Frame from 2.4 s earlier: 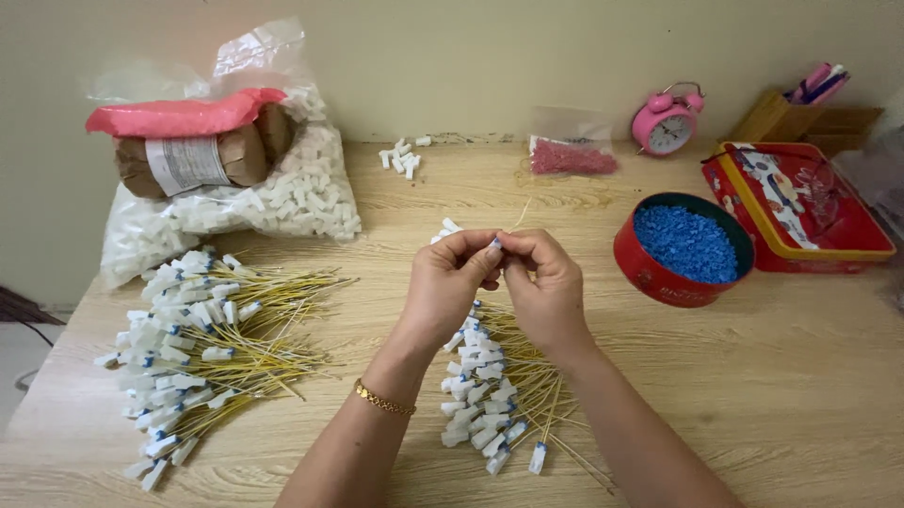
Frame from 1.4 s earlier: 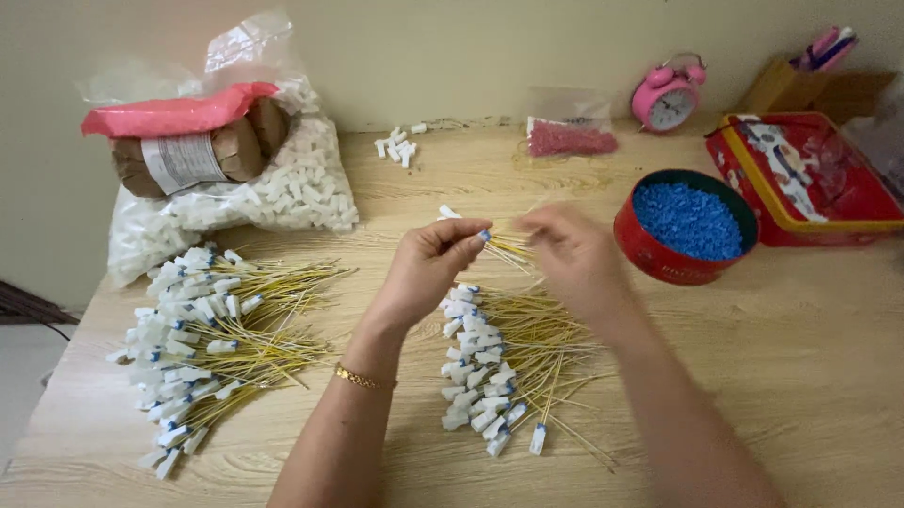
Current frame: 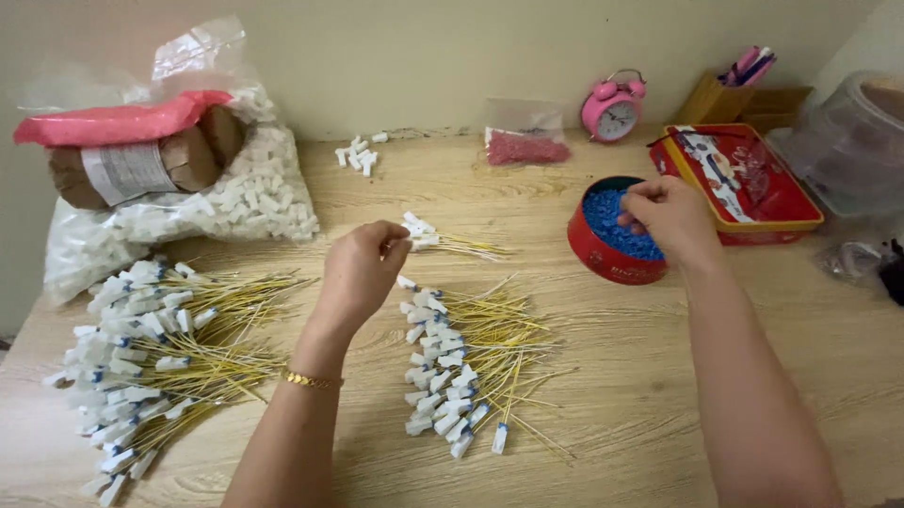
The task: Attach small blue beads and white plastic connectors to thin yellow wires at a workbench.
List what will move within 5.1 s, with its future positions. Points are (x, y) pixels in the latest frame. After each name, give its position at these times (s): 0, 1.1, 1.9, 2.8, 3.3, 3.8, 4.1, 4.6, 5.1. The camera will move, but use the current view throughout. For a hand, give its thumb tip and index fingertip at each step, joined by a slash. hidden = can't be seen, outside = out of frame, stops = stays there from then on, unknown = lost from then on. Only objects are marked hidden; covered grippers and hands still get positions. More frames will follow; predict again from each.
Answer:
white connector with yellow wires: (410, 243) (459, 232) (460, 234) (455, 231) (465, 238) (470, 242) (470, 241) (460, 238) (436, 296)
small blue bead: hidden (482, 235) (492, 232) hidden hidden hidden (476, 237) (460, 234) hidden
left hand: (410, 251)/(407, 240) (455, 239)/(456, 227) (459, 239)/(458, 230) (457, 237)/(453, 226) (468, 244)/(465, 232) (473, 252)/(472, 235) (473, 249)/(473, 233) (458, 244)/(460, 232) (442, 296)/(443, 291)
right hand: (628, 202)/(628, 196) (488, 237)/(481, 223) (494, 234)/(491, 216) (485, 240)/(478, 234) (481, 240)/(489, 219) (480, 237)/(477, 234) (483, 237)/(480, 229) (469, 250)/(457, 231) (607, 218)/(594, 214)

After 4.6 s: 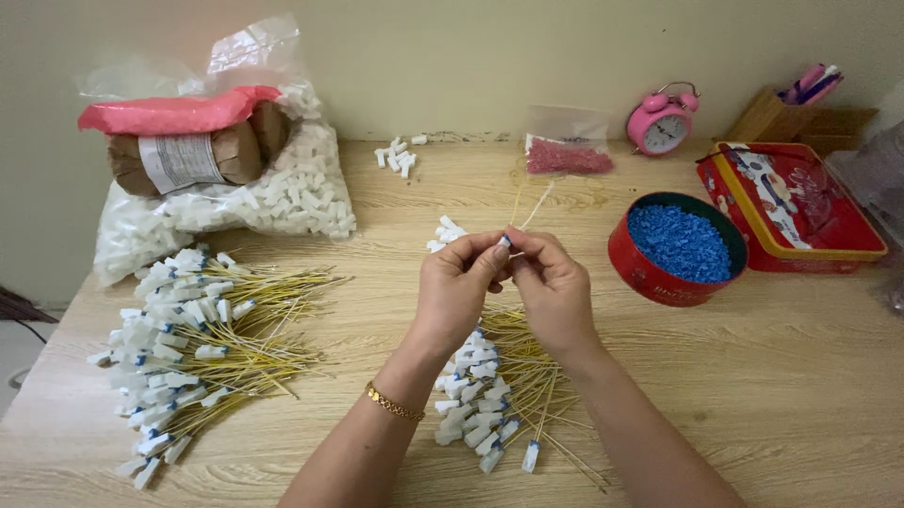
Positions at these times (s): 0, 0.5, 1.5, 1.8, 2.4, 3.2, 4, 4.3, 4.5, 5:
white connector with yellow wires: (504, 243) (473, 299) hidden hidden hidden hidden hidden hidden hidden hidden
white connector with yellow wires: hidden hidden hidden (472, 238) (463, 229) (493, 243) (497, 241) (492, 245) (471, 299) (460, 289)
small blue bead: hidden hidden hidden hidden (521, 241) (521, 238) (504, 236) (495, 242) hidden hidden
left hand: (502, 249)/(504, 236) (479, 300)/(480, 294) (473, 253)/(469, 247) (476, 244)/(467, 240) (468, 246)/(462, 228) (500, 257)/(494, 233) (506, 284)/(506, 261) (491, 279)/(496, 260) (478, 312)/(482, 297) (446, 261)/(443, 252)
right hand: (513, 256)/(503, 236) (656, 232)/(642, 226) (657, 255)/(656, 245) (670, 223)/(672, 216) (527, 244)/(523, 228) (530, 238)/(528, 240) (530, 242)/(529, 234) (544, 243)/(536, 233) (628, 217)/(622, 204) (653, 251)/(659, 256)

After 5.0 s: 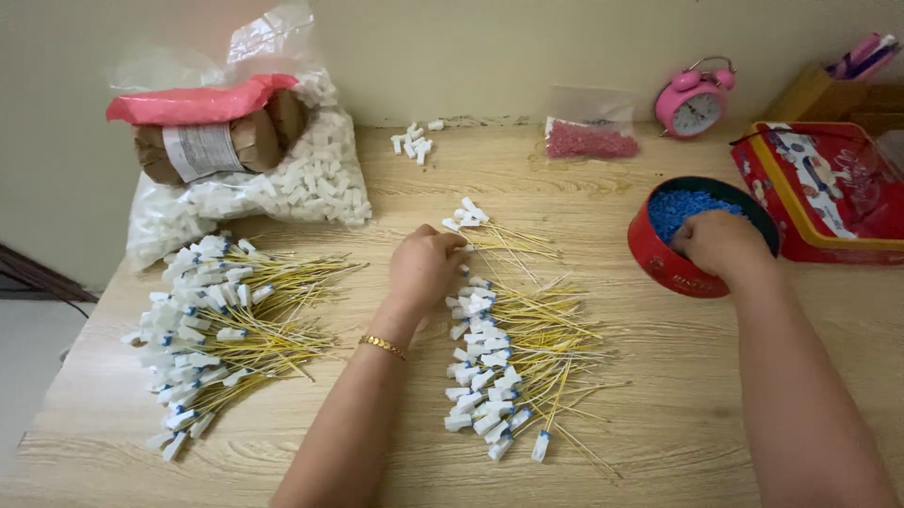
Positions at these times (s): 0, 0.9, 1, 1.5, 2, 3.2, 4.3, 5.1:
white connector with yellow wires: (462, 248) (484, 242) (488, 243) (496, 240) (499, 228) (505, 224) (520, 232) (501, 232)
small blue bead: hidden hidden hidden hidden (548, 221) (546, 221) (532, 224) (506, 227)
left hand: (464, 253)/(461, 245) (493, 254)/(489, 237) (504, 251)/(501, 233) (502, 236)/(504, 225) (503, 232)/(503, 217) (507, 231)/(504, 212) (523, 241)/(521, 219) (501, 239)/(506, 222)
right hand: (681, 242)/(687, 248) (703, 217)/(698, 219) (709, 211)/(703, 217) (662, 198)/(662, 184) (563, 216)/(556, 205) (553, 214)/(543, 214) (539, 225)/(533, 215) (513, 242)/(499, 223)

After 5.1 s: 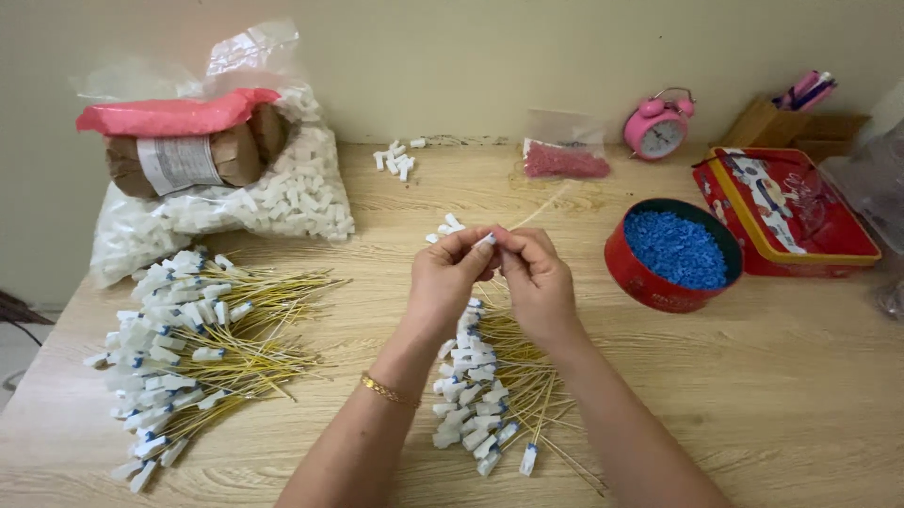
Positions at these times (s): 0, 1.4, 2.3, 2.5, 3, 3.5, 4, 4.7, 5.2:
white connector with yellow wires: (489, 240) (471, 296) hidden hidden hidden hidden hidden hidden hidden
white connector with yellow wires: hidden (479, 228) (519, 241) (523, 245) (523, 249) (515, 251) (453, 288) (464, 284) hidden
white connector with yellow wires: hidden hidden hidden hidden hidden hidden hidden (446, 230) (492, 220)
small blue bead: hidden (610, 222) (539, 241) (538, 241) (533, 242) (519, 246) hidden hidden hidden
left hand: (488, 246)/(492, 230) (487, 233)/(486, 213) (515, 249)/(515, 234) (521, 251)/(521, 238) (527, 259)/(529, 242) (513, 258)/(517, 246) (454, 281)/(458, 280) (447, 237)/(437, 238) (491, 222)/(495, 213)
right hand: (499, 250)/(487, 231) (610, 225)/(620, 211) (541, 248)/(541, 230) (543, 246)/(543, 233) (534, 249)/(539, 237) (524, 263)/(520, 244) (652, 249)/(652, 244) (671, 233)/(675, 238) (553, 235)/(557, 221)

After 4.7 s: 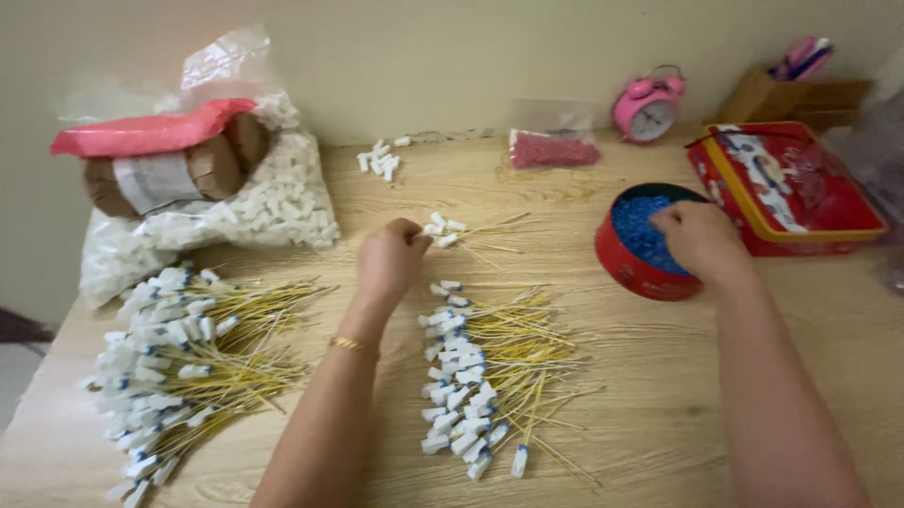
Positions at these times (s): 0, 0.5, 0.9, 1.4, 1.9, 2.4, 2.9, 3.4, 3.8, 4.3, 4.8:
white connector with yellow wires: (428, 233) (469, 221) (472, 230) (478, 229) (480, 229) (485, 229) (491, 232) (489, 230) (501, 236) (499, 235) (485, 236)
small blue bead: hidden (530, 229) (506, 237) (504, 236) (502, 235) (505, 233) (503, 227) (495, 230) (493, 230) stops
left hand: (428, 240)/(420, 241) (465, 223)/(470, 213) (476, 233)/(474, 221) (465, 229)/(474, 217) (465, 227)/(475, 214) (468, 230)/(478, 216) (494, 241)/(492, 225) (486, 240)/(491, 226) (480, 235)/(497, 226) (492, 241)/(504, 225) (473, 238)/(490, 224)
right hand: (658, 221)/(663, 226) (531, 232)/(534, 217) (508, 240)/(509, 226) (511, 231)/(506, 203) (507, 239)/(498, 220) (510, 235)/(504, 220) (504, 230)/(500, 220) (499, 238)/(493, 219) (526, 217)/(524, 213) (506, 228)/(506, 219) (495, 246)/(487, 228)

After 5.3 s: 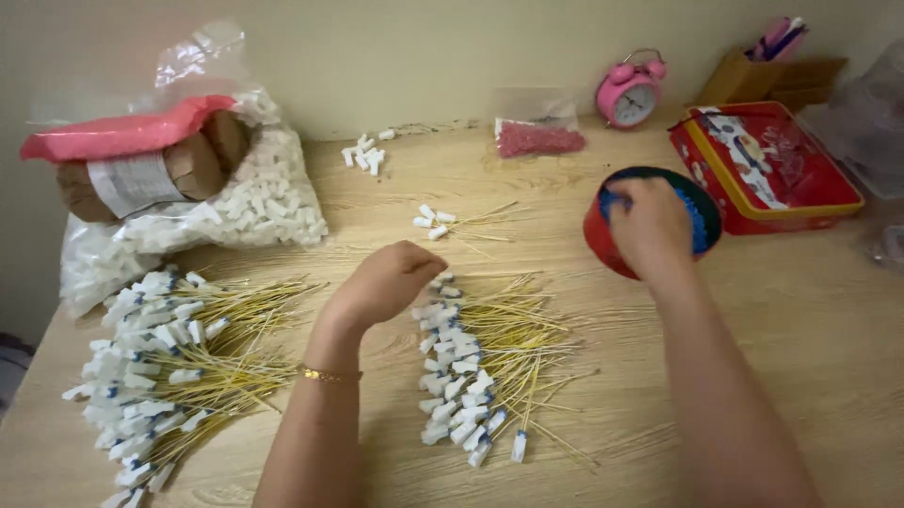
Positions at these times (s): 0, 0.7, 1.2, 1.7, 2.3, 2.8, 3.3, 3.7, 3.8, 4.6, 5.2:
white connector with yellow wires: hidden (436, 235) (456, 213) (489, 219) (493, 226) (480, 226) (439, 275) (439, 275) (439, 275) hidden hidden
white connector with yellow wires: hidden hidden hidden hidden hidden hidden hidden hidden (450, 221) (474, 227) (470, 222)
small blue bead: hidden hidden (565, 195) (513, 213) (493, 222) (476, 223) hidden hidden hidden hidden hidden
left hand: (437, 271)/(442, 270) (446, 244)/(437, 234) (450, 218)/(448, 200) (478, 228)/(478, 211) (499, 234)/(492, 216) (486, 232)/(479, 217) (423, 251)/(430, 244) (448, 217)/(446, 208) (450, 220)/(451, 213) (466, 227)/(485, 217) (462, 227)/(478, 203)
right hand: (618, 208)/(612, 193) (642, 219)/(644, 216) (565, 204)/(567, 181) (523, 212)/(513, 200) (505, 226)/(486, 210) (491, 235)/(468, 221) (640, 243)/(641, 239) (638, 236)/(639, 227) (651, 222)/(646, 220) (480, 221)/(472, 216) (479, 224)/(468, 208)

